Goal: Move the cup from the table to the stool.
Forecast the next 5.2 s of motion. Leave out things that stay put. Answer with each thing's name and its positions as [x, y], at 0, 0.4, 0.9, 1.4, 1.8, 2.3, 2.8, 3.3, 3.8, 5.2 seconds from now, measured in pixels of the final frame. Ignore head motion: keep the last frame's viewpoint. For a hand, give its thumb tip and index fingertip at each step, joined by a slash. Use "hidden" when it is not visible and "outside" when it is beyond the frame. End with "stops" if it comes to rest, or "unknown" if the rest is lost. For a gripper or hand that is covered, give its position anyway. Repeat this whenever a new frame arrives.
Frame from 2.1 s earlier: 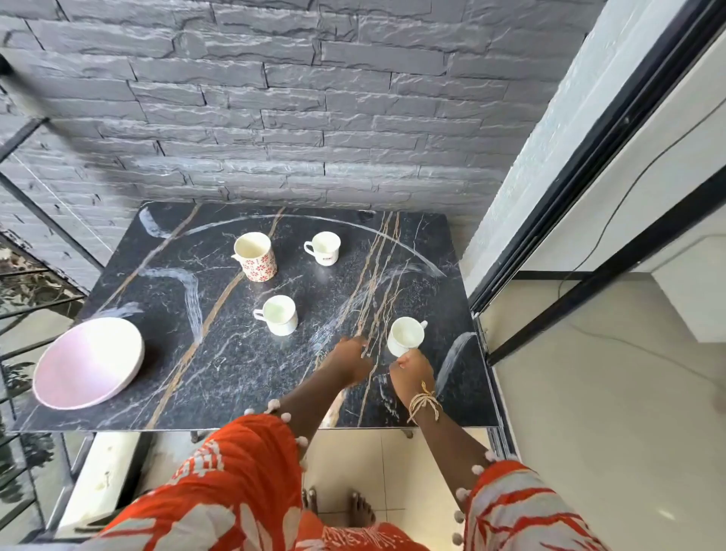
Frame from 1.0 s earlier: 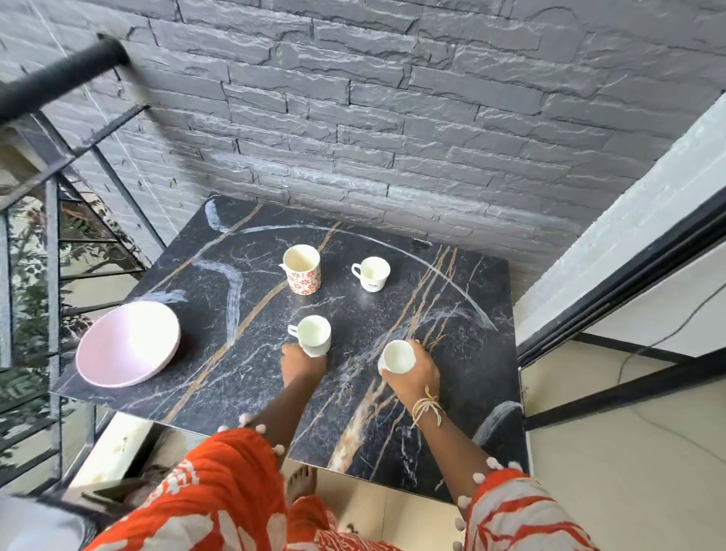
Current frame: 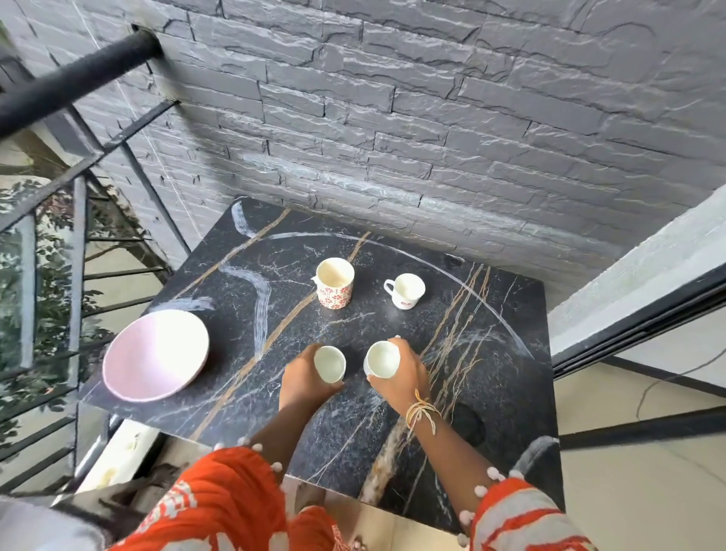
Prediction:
small white cup: [382, 360] [327, 443] outside outside outside outside stops
small white cup: [329, 365] [261, 453] outside outside outside outside outside stops
small white cup: [407, 291] [407, 291] [407, 291] [407, 291] [407, 291] [407, 291] [407, 291] [407, 291] [406, 292] [305, 419]
red floral mug: [334, 283] [334, 283] [334, 283] [334, 283] [334, 283] [334, 283] [334, 283] [334, 283] [334, 281] [215, 469]
left hand: [344, 386]/[319, 348] [280, 480]/[243, 441] outside outside outside outside outside/[163, 516] [302, 382]/[290, 356] [347, 304]/[315, 285] [246, 483]/[197, 459]
right hand: [363, 381]/[386, 345] [309, 476]/[324, 424] outside/[192, 550] outside outside outside [224, 536]/[225, 490] [349, 370]/[347, 347] [392, 306]/[415, 286] [284, 457]/[300, 410]

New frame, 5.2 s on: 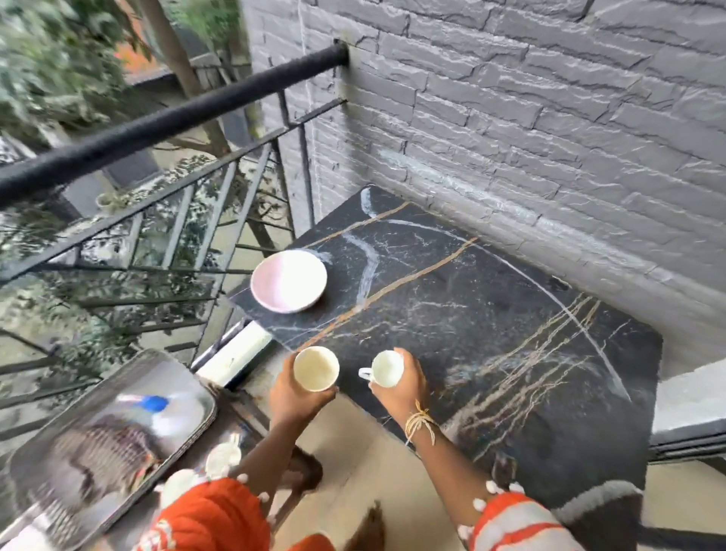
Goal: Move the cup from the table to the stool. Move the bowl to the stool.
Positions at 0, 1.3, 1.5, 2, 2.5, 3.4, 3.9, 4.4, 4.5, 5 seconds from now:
small white cup: [386, 369] [198, 476] [194, 480] [197, 484] [211, 431] [301, 279] [292, 290] [284, 363] [269, 402] [258, 503]
red floral mug: [315, 370] [126, 546] [128, 538] [129, 542] [119, 544] stops
pink bowl: [288, 282] [288, 282] [288, 282] [288, 282] [288, 282] [283, 282] [288, 287] [273, 366] [257, 409] [245, 511]
left hand: [336, 390]/[305, 358] [149, 543]/[101, 550] [149, 533]/[106, 544] outside/[94, 539] [145, 505]/[145, 469] [271, 294]/[264, 304] [260, 312]/[260, 300] [223, 404]/[230, 383] [211, 436]/[218, 425] [149, 525]/[155, 515]
right hand: [367, 385]/[388, 355] [172, 505]/[178, 467] [165, 509]/[175, 465] [163, 516]/[174, 472] [171, 466]/[190, 423] [276, 287]/[298, 258] [276, 299]/[290, 268] [297, 380]/[302, 376] [287, 428]/[286, 414] [270, 543]/[269, 516]

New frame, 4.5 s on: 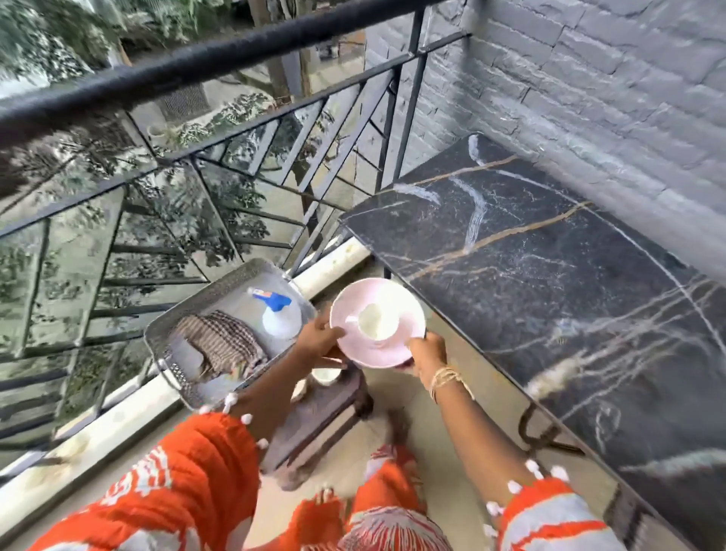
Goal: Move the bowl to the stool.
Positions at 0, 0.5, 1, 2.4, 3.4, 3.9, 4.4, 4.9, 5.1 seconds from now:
small white cup: [327, 373] [327, 373] [327, 373] [346, 374] stops
small white cup: [298, 390] [298, 390] [292, 377] [293, 372] [319, 352] stops
small white cup: [377, 322] [347, 411] [338, 447] [369, 445] [355, 444] [341, 441] [303, 432] [295, 416] [293, 408]
pink bowl: [378, 323] [349, 410] [339, 446] [371, 444] [356, 443] [343, 440] [305, 431] [298, 414] [296, 406]
left hand: [344, 335]/[347, 328] [274, 403]/[277, 396] [294, 389]/[281, 378] [340, 371]/[332, 383] [307, 352]/[310, 343] [286, 369]/[293, 368] [227, 415]/[230, 401] [204, 424]/[210, 421] [205, 423]/[208, 418]
right hand: [405, 344]/[401, 333] [376, 439]/[373, 419] [368, 466]/[364, 450] [398, 463]/[395, 445] [383, 461]/[377, 443] [370, 460]/[364, 440] [320, 464]/[326, 445] [309, 445]/[315, 426] [304, 439]/[312, 421]

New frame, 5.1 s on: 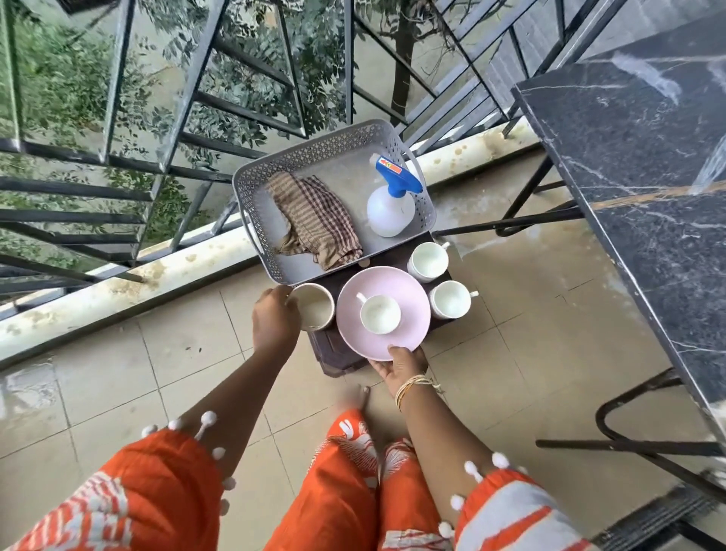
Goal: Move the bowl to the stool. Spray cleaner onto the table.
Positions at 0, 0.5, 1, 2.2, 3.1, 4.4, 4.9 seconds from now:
spray bottle with blue nozzle: [390, 204] [390, 204] [390, 204] [392, 185] [700, 257] outside outside
left hand: [287, 300]/[290, 294] [293, 307]/[291, 293] [309, 313]/[300, 296] [405, 216]/[373, 176] [702, 189]/[668, 206] outside/[724, 94] outside
right hand: [384, 351]/[394, 334] [375, 336]/[387, 327] [393, 341]/[394, 349] [393, 154]/[403, 162] outside outside outside

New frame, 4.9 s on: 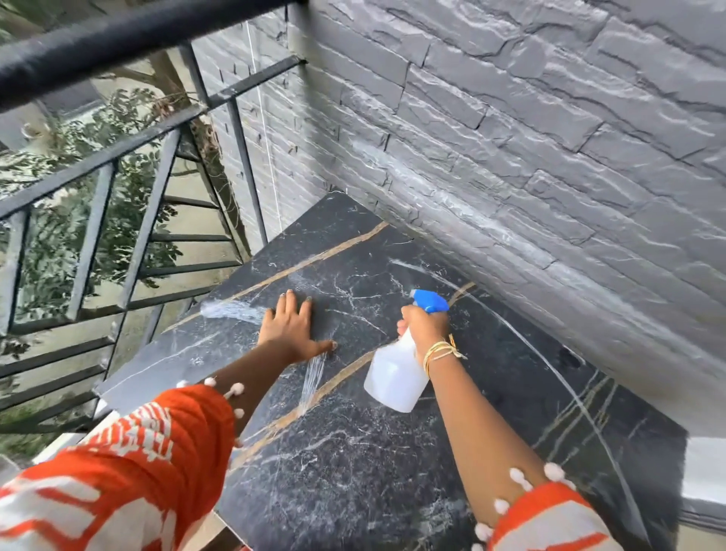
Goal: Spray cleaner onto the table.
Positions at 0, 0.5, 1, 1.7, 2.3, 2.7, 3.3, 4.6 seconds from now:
spray bottle with blue nozzle: [400, 365] [421, 391] [354, 371] [329, 395] [316, 433] [339, 466] outside outside
left hand: [336, 343]/[307, 296] [334, 359]/[306, 308] [311, 382]/[296, 314] [307, 378]/[293, 323] [292, 416]/[276, 368] [278, 466]/[265, 405] [221, 536]/[208, 463] outside
right hand: [405, 314]/[410, 309] [421, 332]/[427, 328] [350, 313]/[352, 314] [304, 330]/[310, 338] [306, 359]/[307, 365] [357, 395]/[360, 394] [261, 475]/[262, 489] outside

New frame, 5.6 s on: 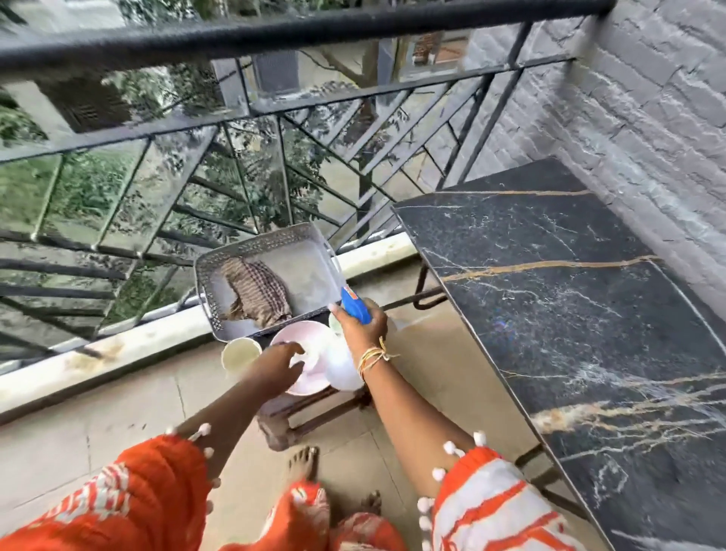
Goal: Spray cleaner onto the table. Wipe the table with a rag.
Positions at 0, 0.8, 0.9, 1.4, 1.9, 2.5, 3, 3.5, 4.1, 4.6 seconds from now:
spray bottle with blue nozzle: [346, 353] [309, 276] [310, 280] [315, 284] [320, 281] [320, 281] [320, 281] hidden hidden hidden
brown checkered rag: [256, 292] [256, 292] [253, 292] [251, 292] [259, 281] [279, 259] [444, 232] [559, 235] [571, 233] [581, 221]
left hand: [301, 365]/[301, 353] [276, 304]/[270, 301] [281, 305]/[269, 306] [275, 309]/[266, 310] [240, 243]/[249, 245] [283, 221]/[285, 244] [451, 189]/[452, 209] [596, 178]/[585, 198] [610, 197]/[594, 198] [627, 176]/[630, 173]
right hand: [330, 309]/[344, 315] [295, 265]/[307, 266] [297, 269]/[307, 268] [322, 295]/[327, 278] [284, 256]/[279, 279] [298, 219]/[290, 218] [478, 180]/[456, 184] [618, 206]/[594, 203] [637, 182]/[627, 195] [630, 202]/[618, 196]

